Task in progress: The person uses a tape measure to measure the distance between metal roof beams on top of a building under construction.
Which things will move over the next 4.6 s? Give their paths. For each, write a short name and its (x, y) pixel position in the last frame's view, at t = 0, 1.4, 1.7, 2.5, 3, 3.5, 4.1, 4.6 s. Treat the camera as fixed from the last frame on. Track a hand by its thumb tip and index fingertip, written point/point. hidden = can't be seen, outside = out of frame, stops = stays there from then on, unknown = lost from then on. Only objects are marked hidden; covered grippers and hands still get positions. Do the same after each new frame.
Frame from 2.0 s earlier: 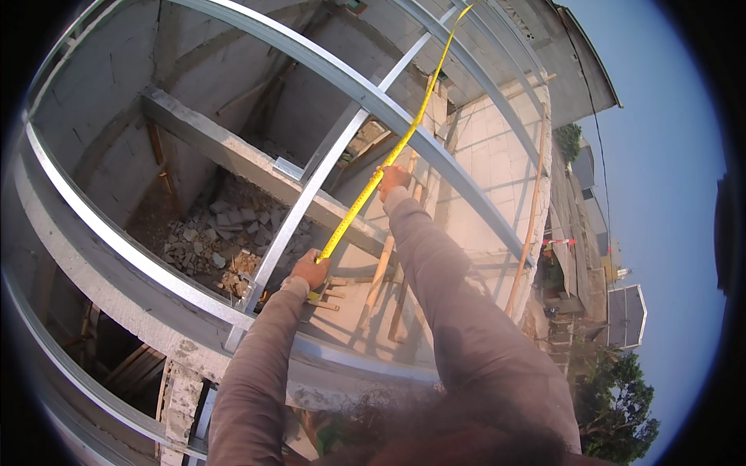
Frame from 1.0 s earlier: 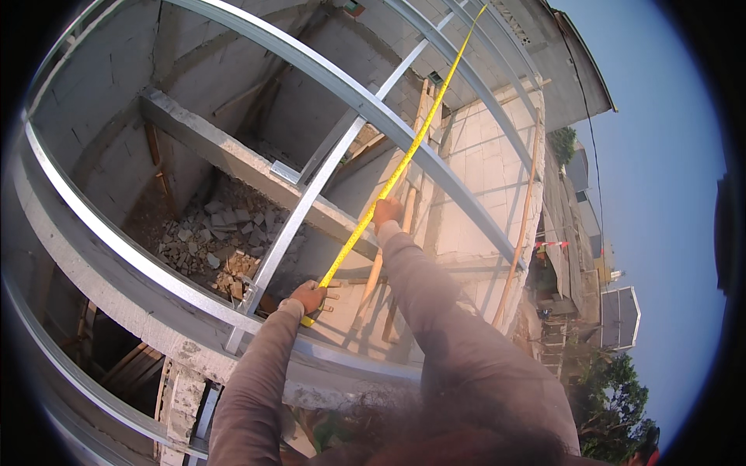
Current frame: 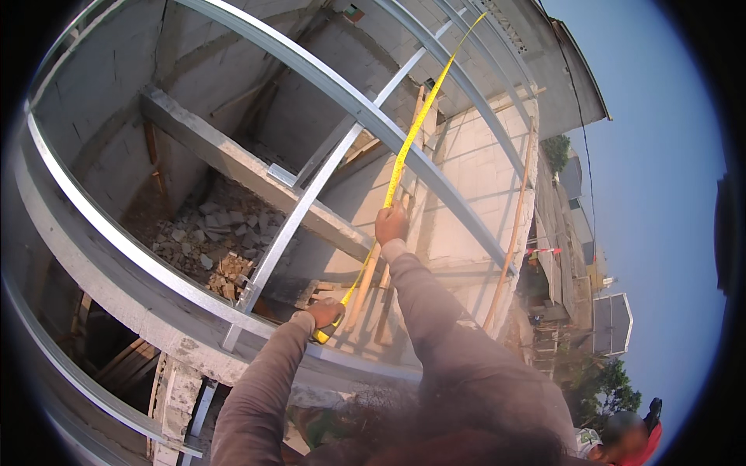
yellow tape measure: (326, 327) (347, 351) (351, 354) (314, 386) (284, 429) (289, 430) (278, 446) (268, 462)
left hand: (340, 314)/(342, 314) (361, 335)/(362, 335) (364, 335)/(362, 334) (331, 369)/(328, 365) (289, 423)/(283, 416) (286, 429)/(281, 421) (267, 458)/(270, 445) outside/(256, 455)
right hand: (387, 209)/(390, 204) (416, 229)/(418, 220) (420, 223)/(422, 214) (387, 256)/(383, 249) (365, 277)/(362, 267) (392, 261)/(382, 256) (378, 277)/(366, 269) (355, 300)/(345, 297)

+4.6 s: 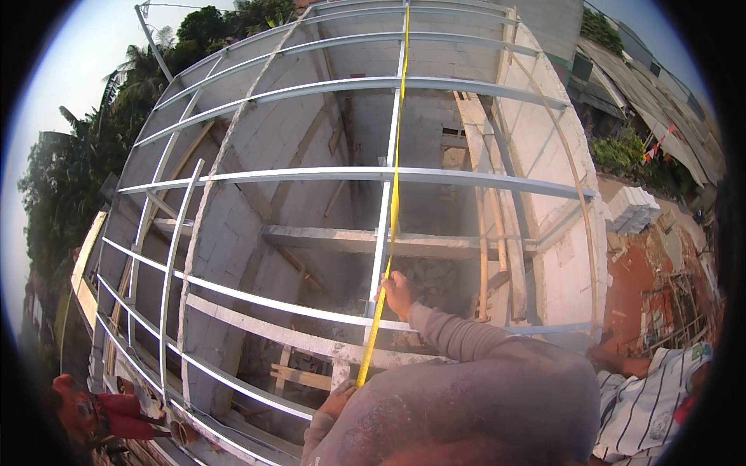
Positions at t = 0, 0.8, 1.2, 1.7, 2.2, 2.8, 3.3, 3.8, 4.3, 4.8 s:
yellow tape measure: (360, 382) (355, 396) (362, 387) (363, 382) (365, 380) (356, 408) (353, 422) (359, 434) (381, 440) (381, 444)
left hand: (358, 394)/(364, 390) (354, 399)/(356, 397) (359, 393)/(361, 392) (357, 386)/(361, 387) (357, 386)/(361, 388) (356, 410)/(359, 413) (355, 424)/(353, 424) (361, 436)/(359, 437) (380, 443)/(376, 443) (384, 446)/(382, 445)
right hand: (383, 280)/(382, 281) (371, 299)/(368, 298) (380, 286)/(376, 285) (381, 282)/(378, 283) (383, 285)/(382, 287) (384, 286)/(385, 288) (386, 283)/(389, 285) (386, 283)/(389, 284) (390, 284)/(391, 286) (397, 284)/(400, 286)

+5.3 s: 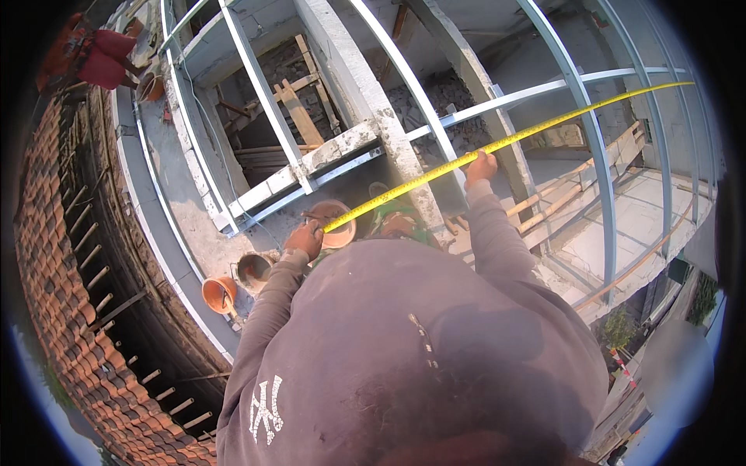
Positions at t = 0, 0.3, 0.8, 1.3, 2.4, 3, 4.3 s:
yellow tape measure: (323, 231) (325, 236) (389, 208) (433, 207) (480, 198) (513, 181) (573, 133)
left hand: (320, 231)/(316, 227) (322, 235)/(322, 235) (403, 200)/(401, 203) (454, 192)/(456, 192) (577, 149)/(571, 145) (599, 140)/(597, 142) (617, 118)/(617, 121)
right hand: (483, 150)/(478, 152) (468, 167)/(464, 168) (466, 172)/(462, 172) (477, 194)/(463, 184) (511, 189)/(505, 185) (526, 175)/(522, 173) (596, 127)/(590, 123)

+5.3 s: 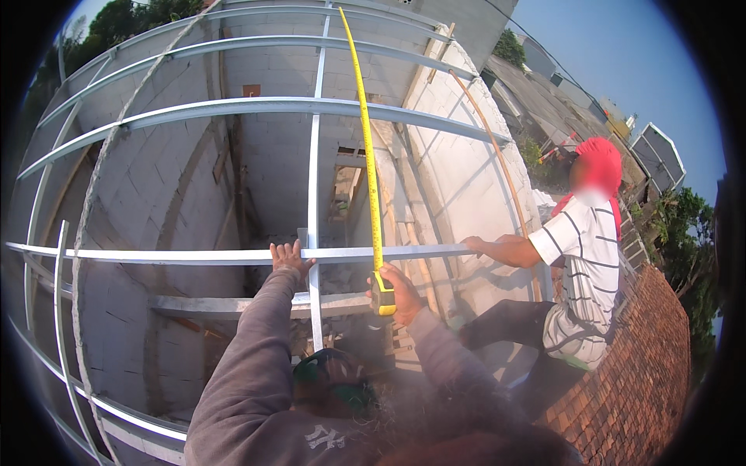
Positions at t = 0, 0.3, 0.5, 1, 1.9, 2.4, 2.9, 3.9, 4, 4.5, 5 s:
yellow tape measure: (385, 296) (382, 283) (384, 279) (379, 287) (380, 279) (383, 272) (381, 260) (376, 272) (375, 269) (374, 262) (370, 253)
right hand: (386, 270)/(377, 265) (383, 256)/(375, 253) (386, 251)/(378, 250) (380, 261)/(371, 263) (380, 254)/(371, 250) (384, 246)/(375, 242) (383, 235)/(375, 233) (373, 247)/(367, 250) (371, 245)/(366, 249) (370, 237)/(365, 241) (368, 227)/(362, 234)

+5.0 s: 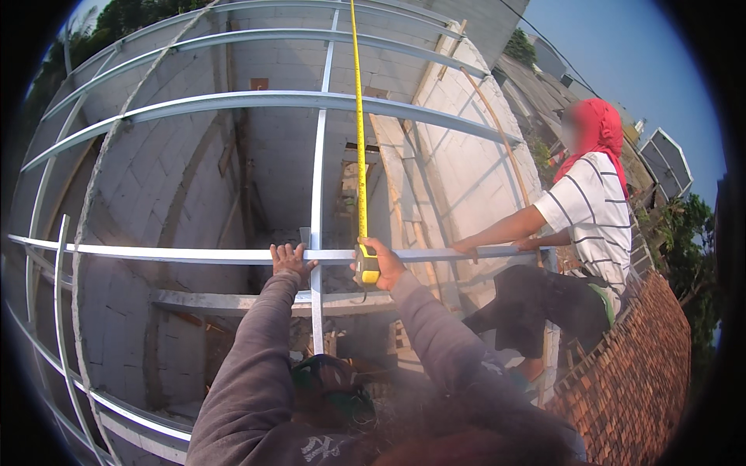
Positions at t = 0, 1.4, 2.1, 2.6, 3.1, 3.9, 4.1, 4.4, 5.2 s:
yellow tape measure: (367, 266) (370, 287) (370, 287) (382, 297) (401, 295) (378, 302) (373, 300) (392, 301) (418, 289)
left hand: (317, 262)/(302, 244) (316, 261)/(302, 244) (315, 260)/(300, 243) (317, 268)/(300, 242) (444, 333)/(418, 322) (458, 421)/(450, 409) (461, 430)/(452, 418) (469, 437)/(465, 424) (484, 416)/(484, 405)
right hand: (365, 239)/(359, 245) (367, 262)/(360, 268) (369, 262)/(363, 267) (383, 271)/(373, 276) (390, 269)/(380, 277) (380, 269)/(369, 281) (372, 270)/(362, 283) (390, 273)/(383, 287) (415, 258)/(401, 272)

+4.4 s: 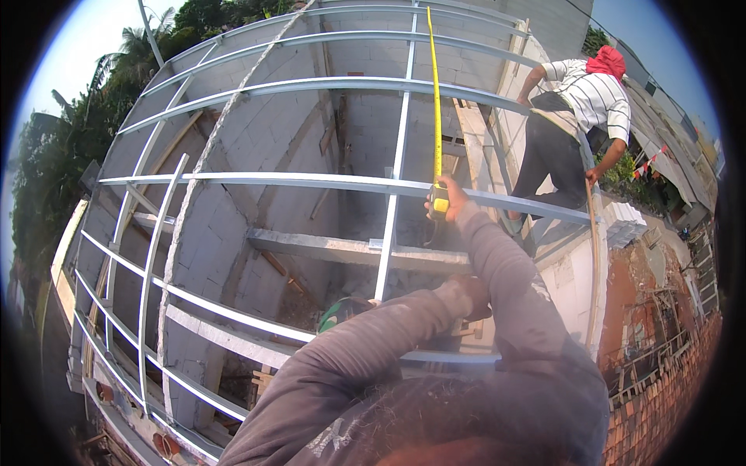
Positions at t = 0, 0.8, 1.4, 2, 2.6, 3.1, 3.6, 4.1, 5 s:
yellow tape measure: (439, 199) (459, 195) (459, 196) (451, 198) (450, 196) (449, 195) (448, 196) stops
left hand: (483, 310)/(483, 303) (501, 299)/(503, 292) (506, 296)/(508, 287) (501, 297)/(496, 292) (496, 296)/(495, 290) (503, 297)/(495, 292) (501, 294)/(492, 289) (495, 294)/(492, 290) (497, 303)/(487, 294)
right hand: (438, 176)/(433, 188) (455, 167)/(448, 182) (455, 170)/(447, 184) (447, 170)/(440, 184) (446, 171)/(442, 184) (446, 171)/(440, 184) (444, 171)/(439, 184) stops

